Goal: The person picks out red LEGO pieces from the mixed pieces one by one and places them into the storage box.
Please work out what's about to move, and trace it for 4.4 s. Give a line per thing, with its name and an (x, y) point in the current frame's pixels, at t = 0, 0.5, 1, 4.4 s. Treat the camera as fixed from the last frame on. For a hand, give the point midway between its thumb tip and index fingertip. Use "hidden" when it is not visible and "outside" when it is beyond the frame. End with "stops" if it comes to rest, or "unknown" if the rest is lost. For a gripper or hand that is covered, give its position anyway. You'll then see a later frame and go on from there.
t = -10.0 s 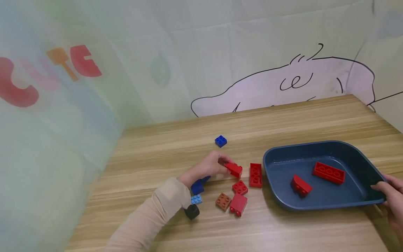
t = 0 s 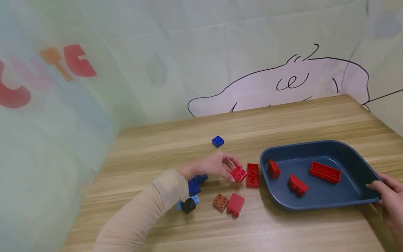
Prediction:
small square red LEGO brick: (239, 174) (244, 162) (254, 156) (304, 167)
left hand: (230, 173) (234, 161) (244, 155) (294, 166)

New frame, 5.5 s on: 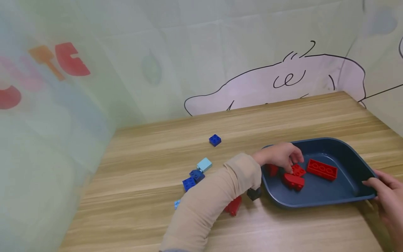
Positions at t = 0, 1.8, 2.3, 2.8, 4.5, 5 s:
left hand: (288, 167) (269, 158) (257, 154) (241, 151) (242, 167) (242, 169)

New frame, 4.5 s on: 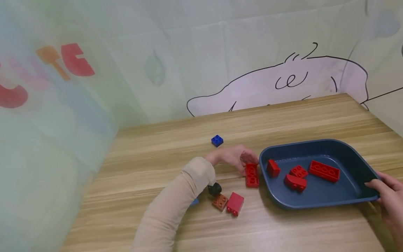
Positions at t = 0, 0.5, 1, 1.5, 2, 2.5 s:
long red LEGO brick: (252, 176) (252, 177) (253, 179) (253, 178) (250, 172) (247, 163)
left hand: (243, 167) (243, 170) (242, 172) (241, 171) (238, 165) (234, 157)

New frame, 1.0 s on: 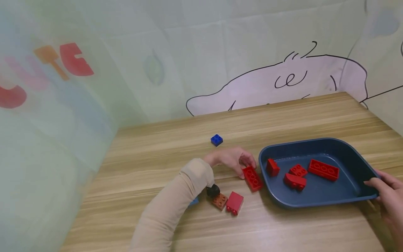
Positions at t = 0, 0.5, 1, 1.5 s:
long red LEGO brick: (253, 178) (253, 177) (250, 171) (246, 162)
left hand: (242, 172) (240, 170) (238, 164) (234, 156)

